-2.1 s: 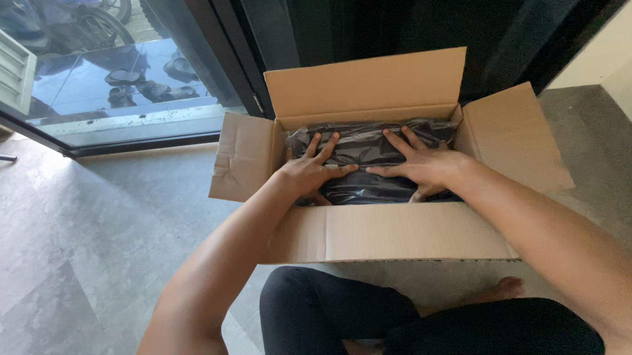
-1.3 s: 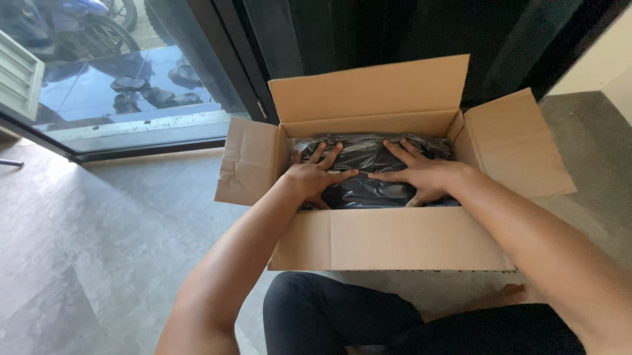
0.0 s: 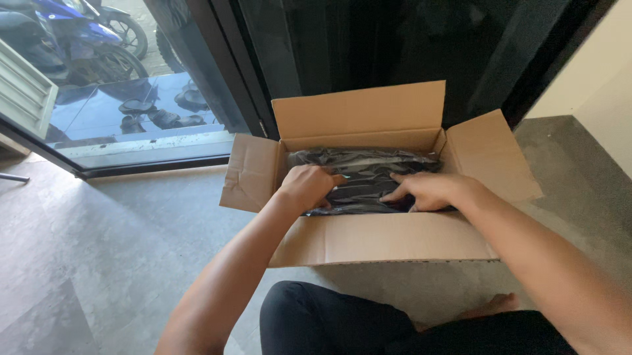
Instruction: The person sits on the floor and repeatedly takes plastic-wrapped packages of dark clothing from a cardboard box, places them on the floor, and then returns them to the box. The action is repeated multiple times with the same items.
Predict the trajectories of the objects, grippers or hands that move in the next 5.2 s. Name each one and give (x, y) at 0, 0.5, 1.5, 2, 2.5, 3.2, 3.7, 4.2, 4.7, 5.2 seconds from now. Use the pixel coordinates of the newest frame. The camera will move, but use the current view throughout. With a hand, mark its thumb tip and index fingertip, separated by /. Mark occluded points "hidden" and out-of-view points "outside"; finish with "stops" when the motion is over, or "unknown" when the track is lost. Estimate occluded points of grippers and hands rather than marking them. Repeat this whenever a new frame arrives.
plastic-wrapped dark clothing package: (363, 182) (364, 182) (366, 178) (372, 182) (428, 180) hidden hidden hidden hidden hidden
plastic-wrapped dark clothing package: hidden hidden hidden hidden outside outside outside (616, 327) (616, 336) (609, 335)
left hand: (329, 215)/(343, 186) (326, 223)/(345, 188) (335, 210)/(335, 203) (336, 202)/(339, 193) (535, 312)/(551, 281) (554, 263)/(541, 230) (515, 255)/(511, 243) (514, 284)/(501, 262) (553, 276)/(523, 273) (532, 275)/(528, 265)
right hand: (411, 224)/(385, 210) (400, 230)/(379, 207) (417, 214)/(402, 207) (424, 205)/(406, 192) outside outside outside outside outside outside

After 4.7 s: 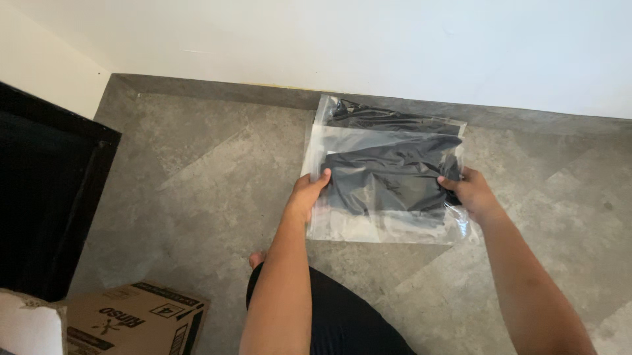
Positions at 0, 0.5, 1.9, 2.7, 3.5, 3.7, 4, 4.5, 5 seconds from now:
plastic-wrapped dark clothing package: (387, 181) (387, 182) (29, 272) (113, 258) (85, 283) (78, 289) (123, 265) (147, 251) (153, 247)
left hand: (334, 175)/(328, 183) (330, 181)/(328, 173) outside (107, 310)/(77, 295) (107, 333)/(121, 322) (84, 326)/(81, 307) (149, 315)/(119, 269) (158, 305)/(140, 256) (168, 296)/(148, 251)
right hand: (437, 185)/(441, 177) (434, 189)/(444, 177) (135, 183)/(139, 155) (174, 211)/(183, 180) (170, 271)/(181, 267) (142, 253)/(150, 242) (203, 261)/(153, 229) (216, 260)/(160, 223) (215, 265)/(162, 223)

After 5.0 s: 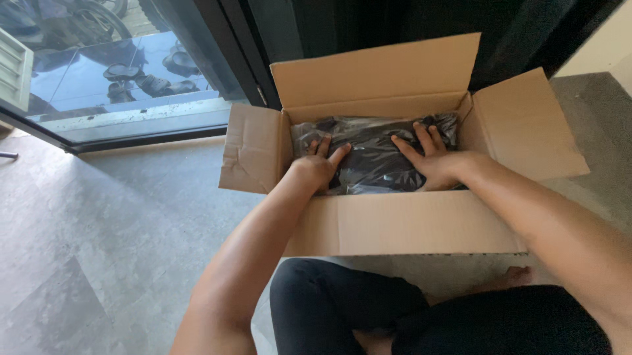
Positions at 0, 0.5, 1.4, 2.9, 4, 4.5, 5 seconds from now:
plastic-wrapped dark clothing package: (373, 155) (374, 155) (371, 151) (372, 139) stops
left hand: (329, 193)/(348, 151) (330, 206)/(358, 156) (318, 200)/(320, 170) outside outside/(592, 298) (618, 305)/(597, 290) outside
right hand: (406, 211)/(395, 144) (409, 202)/(378, 150) (413, 196)/(394, 162) outside outside outside outside

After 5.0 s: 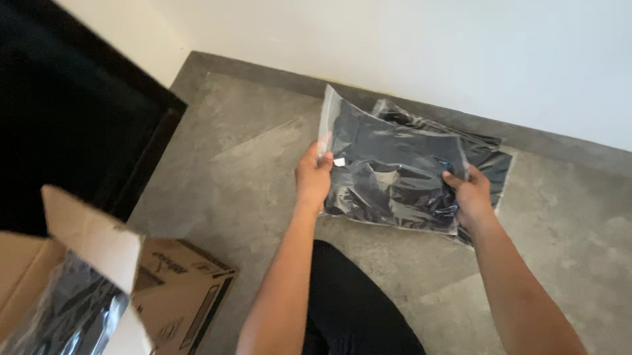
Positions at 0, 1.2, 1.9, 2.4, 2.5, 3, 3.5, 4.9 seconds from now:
plastic-wrapped dark clothing package: (393, 171) outside outside outside outside (38, 351) (72, 320) (123, 300)
left hand: (331, 155)/(324, 143) outside outside outside outside outside outside outside/(73, 333)
right hand: (444, 179)/(450, 171) (44, 245)/(19, 202) (101, 315)/(52, 293) (136, 292)/(137, 308) (131, 292)/(131, 309) (111, 307)/(96, 289) (138, 312)/(75, 296) (166, 313)/(87, 315)

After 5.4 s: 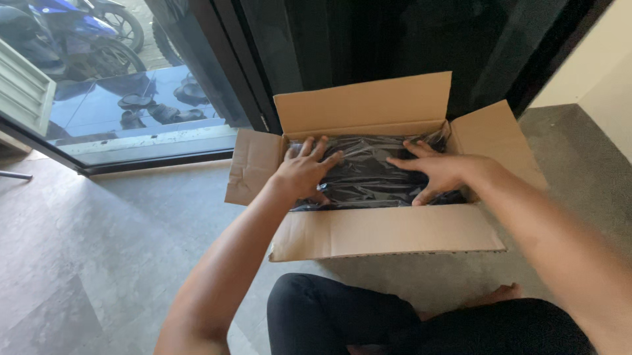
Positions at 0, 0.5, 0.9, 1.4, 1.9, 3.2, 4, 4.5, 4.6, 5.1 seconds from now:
plastic-wrapped dark clothing package: (367, 173) (367, 178) (364, 175) (368, 171) (372, 153) stops
left hand: (326, 210)/(342, 157) (327, 223)/(340, 168) (333, 203)/(345, 168) (336, 194)/(347, 188) (379, 203)/(383, 183) (603, 344)/(587, 324) outside/(615, 329) (629, 333)/outside outside outside
right hand: (415, 215)/(393, 165) (410, 228)/(386, 170) (410, 212)/(378, 179) (407, 208)/(386, 186) (441, 201)/(423, 175) outside outside outside outside outside

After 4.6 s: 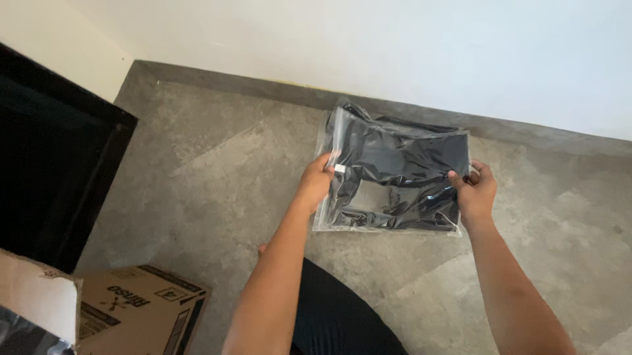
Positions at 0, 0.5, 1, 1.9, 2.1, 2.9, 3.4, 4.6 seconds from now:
plastic-wrapped dark clothing package: (397, 176) (387, 182) (150, 237) outside outside outside outside outside
left hand: (332, 172)/(337, 159) (333, 165)/(333, 160) (91, 259)/(102, 255) outside outside outside outside outside
right hand: (451, 180)/(469, 168) (446, 180)/(448, 163) (266, 170)/(261, 126) (10, 325)/outside (33, 347)/outside outside outside outside

